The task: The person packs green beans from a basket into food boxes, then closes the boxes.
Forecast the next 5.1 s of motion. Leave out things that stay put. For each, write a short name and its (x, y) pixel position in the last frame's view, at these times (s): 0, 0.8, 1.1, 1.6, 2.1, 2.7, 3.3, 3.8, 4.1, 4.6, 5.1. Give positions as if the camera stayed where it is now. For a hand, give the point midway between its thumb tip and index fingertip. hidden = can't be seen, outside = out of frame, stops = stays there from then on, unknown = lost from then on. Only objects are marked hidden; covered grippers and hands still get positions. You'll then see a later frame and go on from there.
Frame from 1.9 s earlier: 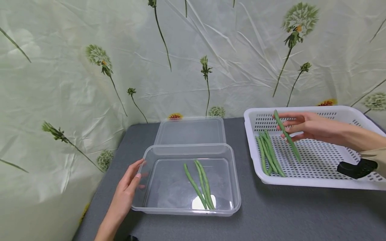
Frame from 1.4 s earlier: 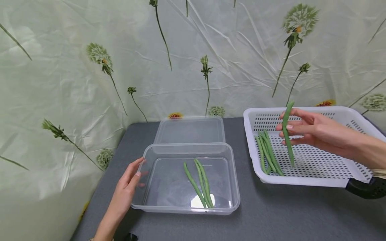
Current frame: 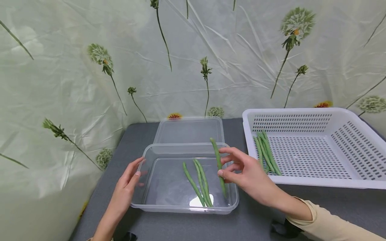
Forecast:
green bean: (219, 167) (214, 182) stops
green bean: hidden hidden hidden hidden hidden hidden (269, 150) (269, 150) (272, 147) (273, 147) (274, 141)
right hand: (216, 163) (211, 170) (216, 176) (253, 153) (274, 136) (270, 134) (264, 136) (264, 136) (268, 133) (270, 143) (270, 137)

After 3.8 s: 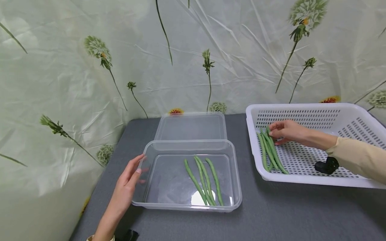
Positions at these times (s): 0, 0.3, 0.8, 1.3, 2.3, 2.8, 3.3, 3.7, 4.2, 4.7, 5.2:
green bean: (274, 148) (277, 145) (278, 145) (279, 139) (275, 128) (245, 145) (217, 163) (215, 170) (211, 178) stops
right hand: (269, 133) (273, 130) (275, 140) (275, 134) (270, 119) (240, 143) (214, 159) (210, 165) (210, 165) (228, 165) (264, 148)

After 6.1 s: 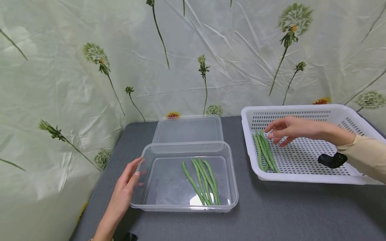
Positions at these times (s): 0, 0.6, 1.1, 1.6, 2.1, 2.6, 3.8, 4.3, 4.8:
green bean: (270, 153) (270, 153) (272, 152) (277, 144) (276, 134) (278, 132) (224, 153) (211, 172) (212, 179)
right hand: (269, 135) (266, 140) (265, 141) (266, 136) (272, 125) (274, 120) (220, 149) (204, 163) (205, 166)

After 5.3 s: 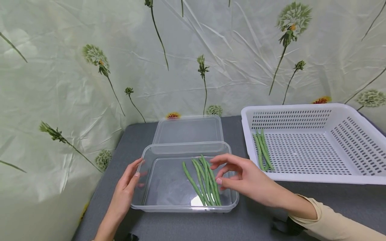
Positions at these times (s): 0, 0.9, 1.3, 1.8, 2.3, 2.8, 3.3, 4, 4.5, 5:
green bean: (267, 149) (267, 149) (267, 149) (267, 149) (267, 149) (267, 149) (268, 150) (269, 146) (272, 133) (279, 131)
right hand: (213, 172) (265, 139) (269, 136) (265, 139) (264, 139) (264, 139) (264, 139) (261, 134) (266, 124) (272, 124)

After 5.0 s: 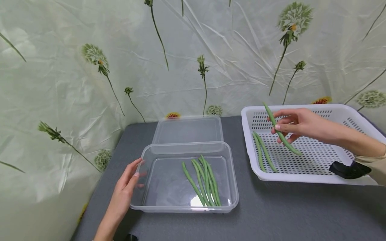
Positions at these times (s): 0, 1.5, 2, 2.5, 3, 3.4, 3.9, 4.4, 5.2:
green bean: (279, 132) (235, 163) (215, 171) (211, 182) (211, 182) (211, 182) (211, 182) (211, 182) hidden
right hand: (273, 125) (232, 154) (210, 164) (206, 171) (213, 183) (233, 177) (264, 149) (268, 140) (262, 143)

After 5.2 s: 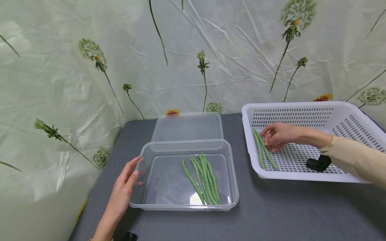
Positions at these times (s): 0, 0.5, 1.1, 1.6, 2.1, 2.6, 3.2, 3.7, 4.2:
green bean: (266, 150) (266, 150) (270, 141) (270, 128) (274, 130) (256, 141) (219, 166) (216, 170) (211, 179)
right hand: (263, 141) (261, 143) (263, 137) (266, 123) (268, 123) (252, 135) (216, 160) (210, 167) (209, 168)

